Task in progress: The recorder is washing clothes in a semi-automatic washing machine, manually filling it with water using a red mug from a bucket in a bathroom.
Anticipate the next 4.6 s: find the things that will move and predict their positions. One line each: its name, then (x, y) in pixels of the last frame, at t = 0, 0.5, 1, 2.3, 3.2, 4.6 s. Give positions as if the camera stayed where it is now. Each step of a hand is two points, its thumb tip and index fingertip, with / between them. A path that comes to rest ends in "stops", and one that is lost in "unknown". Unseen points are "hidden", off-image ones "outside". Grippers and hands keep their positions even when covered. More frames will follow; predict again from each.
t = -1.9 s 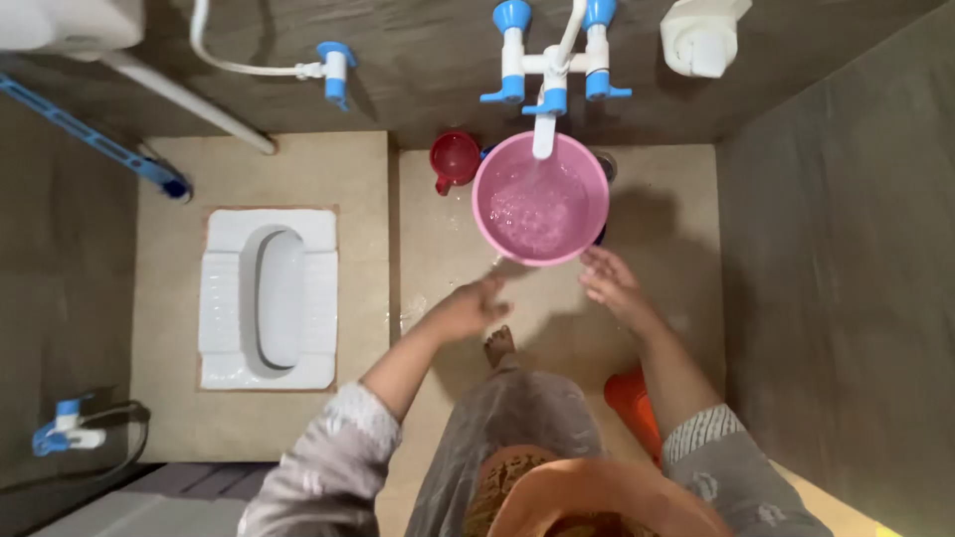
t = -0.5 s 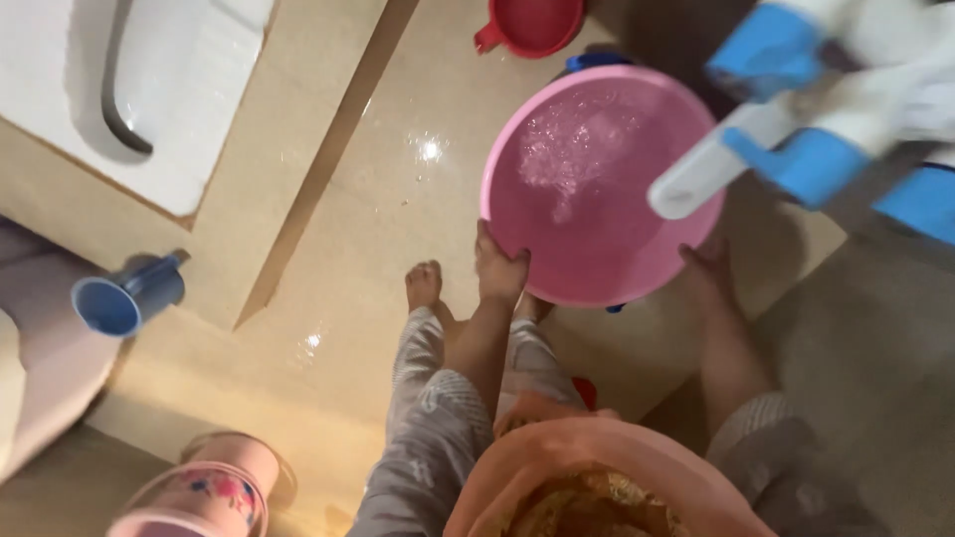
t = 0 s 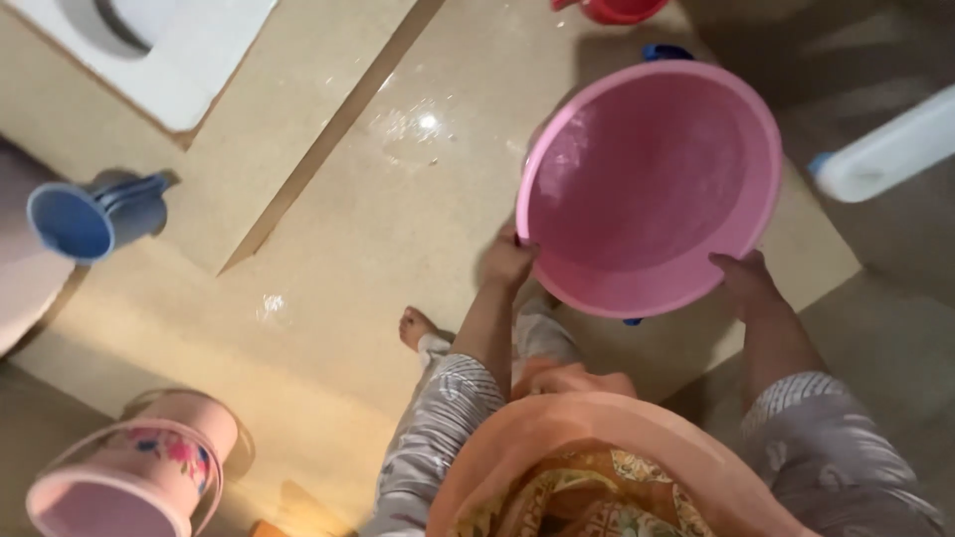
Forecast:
pink bucket with blue handle: (649, 189) (418, 274) (237, 347) stops
red plastic mug: (619, 7) (619, 7) (619, 7) (650, 5) (654, 39) (387, 374)
left hand: (533, 246)/(522, 231) (355, 346)/(355, 340) (249, 433)/(253, 431) (396, 246)/(389, 228) (387, 268)/(389, 253) (273, 408)/(277, 386)
right hand: (710, 253)/(719, 245) (502, 309)/(512, 285) (311, 336)/(320, 307) (671, 8)/(667, 3) (694, 58)/(701, 61) (413, 359)/(421, 358)

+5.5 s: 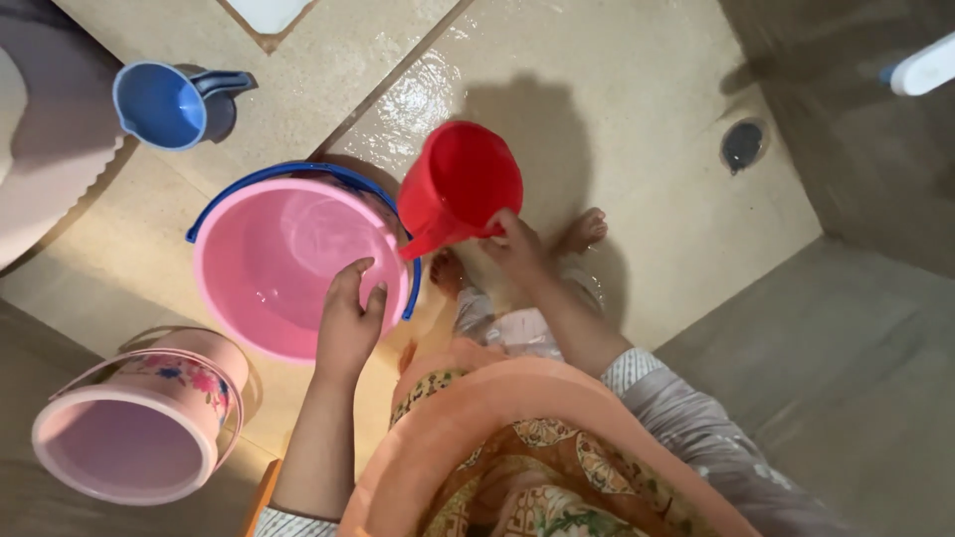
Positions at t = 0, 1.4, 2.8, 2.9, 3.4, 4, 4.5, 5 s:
red plastic mug: (461, 183) (317, 301) (367, 251) (363, 259) (267, 345) outside outside outside
left hand: (380, 286)/(367, 259) (347, 365)/(340, 359) (264, 421)/(267, 407) (265, 424)/(268, 411) outside/(181, 520) outside outside outside
right hand: (478, 240)/(492, 229) (353, 317)/(358, 328) (396, 248)/(387, 232) (394, 260)/(385, 246) (313, 362)/(299, 330) outside outside outside

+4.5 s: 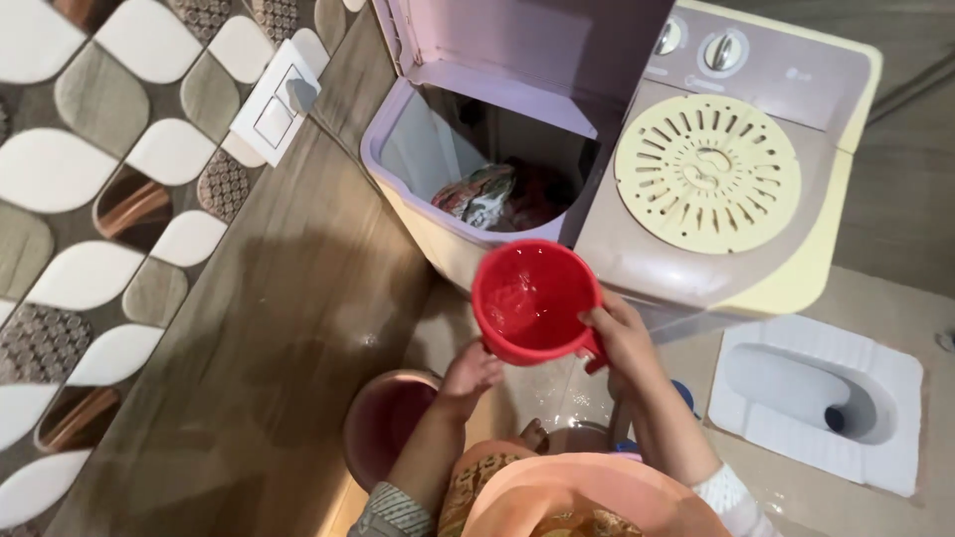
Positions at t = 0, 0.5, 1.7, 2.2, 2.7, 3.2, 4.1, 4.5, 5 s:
red plastic mug: (536, 301) (480, 226) (495, 148) (509, 157) (581, 325) (675, 533) (619, 526) (620, 524) (597, 526)
left hand: (485, 351)/(495, 341) (412, 275)/(422, 272) (415, 154)/(426, 138) (420, 173)/(434, 151) (474, 273)/(490, 272) (589, 378)/(598, 383) (579, 451)/(579, 452) (571, 449)/(571, 450) (565, 445)/(565, 447)
right hand: (585, 314)/(575, 290) (538, 226)/(526, 232) (532, 202)/(524, 211) (545, 211)/(526, 220) (645, 348)/(634, 329) outside (591, 527)/outside (600, 528)/outside outside

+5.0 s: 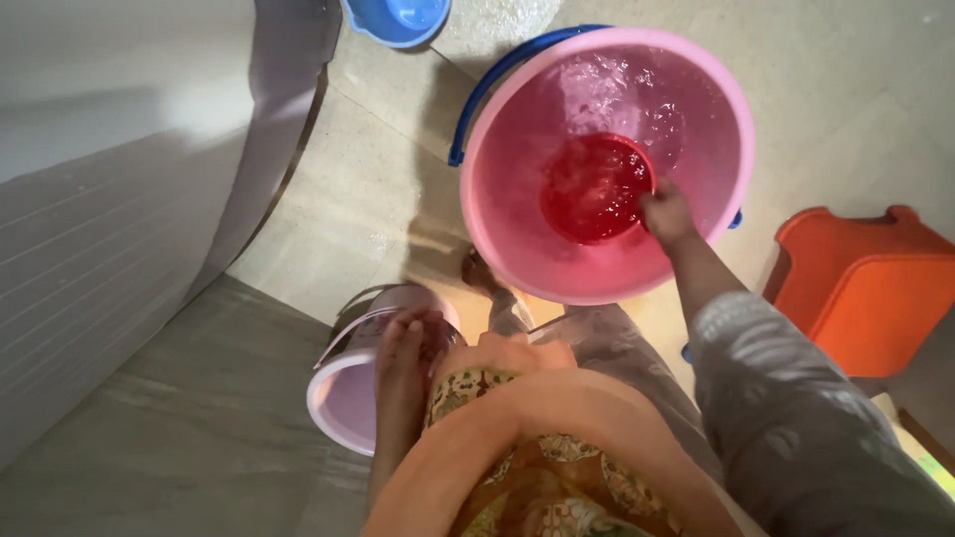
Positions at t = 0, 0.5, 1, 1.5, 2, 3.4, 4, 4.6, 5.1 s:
red plastic mug: (595, 188) (660, 258) outside outside outside outside outside outside hidden
left hand: (415, 324)/(425, 310) (338, 403)/(352, 373) (301, 470)/(329, 427) outside outside outside outside outside outside
right hand: (645, 198)/(637, 178) (735, 291)/(723, 262) outside outside outside outside outside outside unknown

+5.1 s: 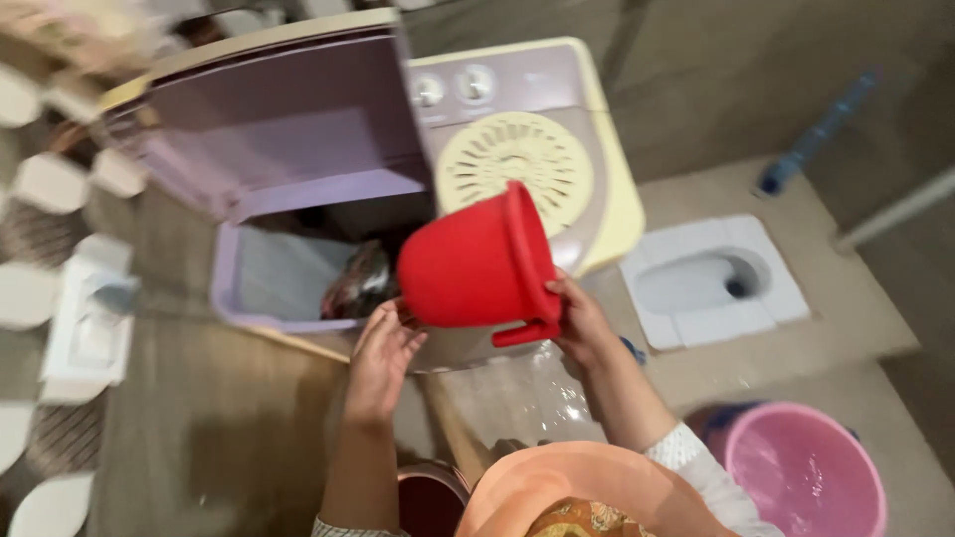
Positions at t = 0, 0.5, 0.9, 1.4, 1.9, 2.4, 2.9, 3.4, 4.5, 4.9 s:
red plastic mug: (477, 265) (772, 373) (934, 477) (913, 520) (813, 482) (777, 474) (734, 481) (749, 479) outside outside
left hand: (390, 313)/(405, 301) (642, 306)/(657, 308) (849, 373)/(857, 379) (905, 431)/(910, 441) (801, 428)/(799, 434) (752, 413)/(751, 418) (742, 415)/(740, 420) (746, 410)/(746, 415) outside/(951, 466) (951, 476)/outside
right hand: (550, 284)/(534, 262) (835, 433)/(828, 407) outside outside (809, 503)/(841, 505) (757, 492)/(794, 485) (734, 498)/(752, 490) (773, 506)/(775, 496) outside outside

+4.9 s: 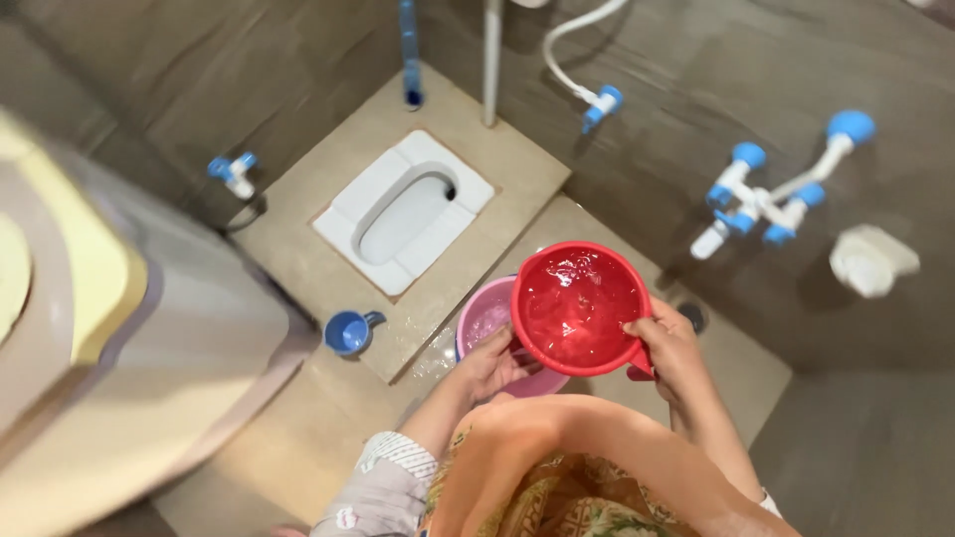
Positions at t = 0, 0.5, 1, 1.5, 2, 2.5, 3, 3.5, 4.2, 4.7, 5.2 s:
red plastic mug: (580, 309) (463, 340) (172, 507) outside outside outside outside outside outside (118, 497) (390, 377)
left hand: (510, 325)/(531, 322) (428, 390)/(441, 372) outside/(212, 516) outside outside outside outside outside outside outside (335, 432)/(335, 412)
right hand: (632, 326)/(621, 295) (510, 340)/(485, 313) (181, 493)/(157, 478) outside outside outside outside outside outside (145, 472)/(138, 449) (435, 394)/(430, 376)

